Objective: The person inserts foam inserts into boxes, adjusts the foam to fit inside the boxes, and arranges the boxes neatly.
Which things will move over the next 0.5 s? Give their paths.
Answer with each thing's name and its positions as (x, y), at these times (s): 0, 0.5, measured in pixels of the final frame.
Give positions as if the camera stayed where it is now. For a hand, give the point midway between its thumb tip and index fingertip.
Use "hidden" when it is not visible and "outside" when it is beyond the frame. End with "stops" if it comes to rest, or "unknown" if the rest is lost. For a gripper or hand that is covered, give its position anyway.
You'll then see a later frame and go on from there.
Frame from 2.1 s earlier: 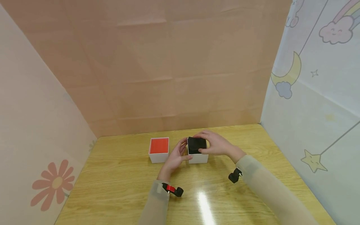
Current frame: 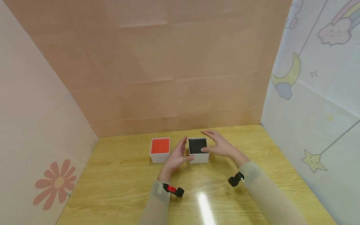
left hand: (193, 147) (164, 141)

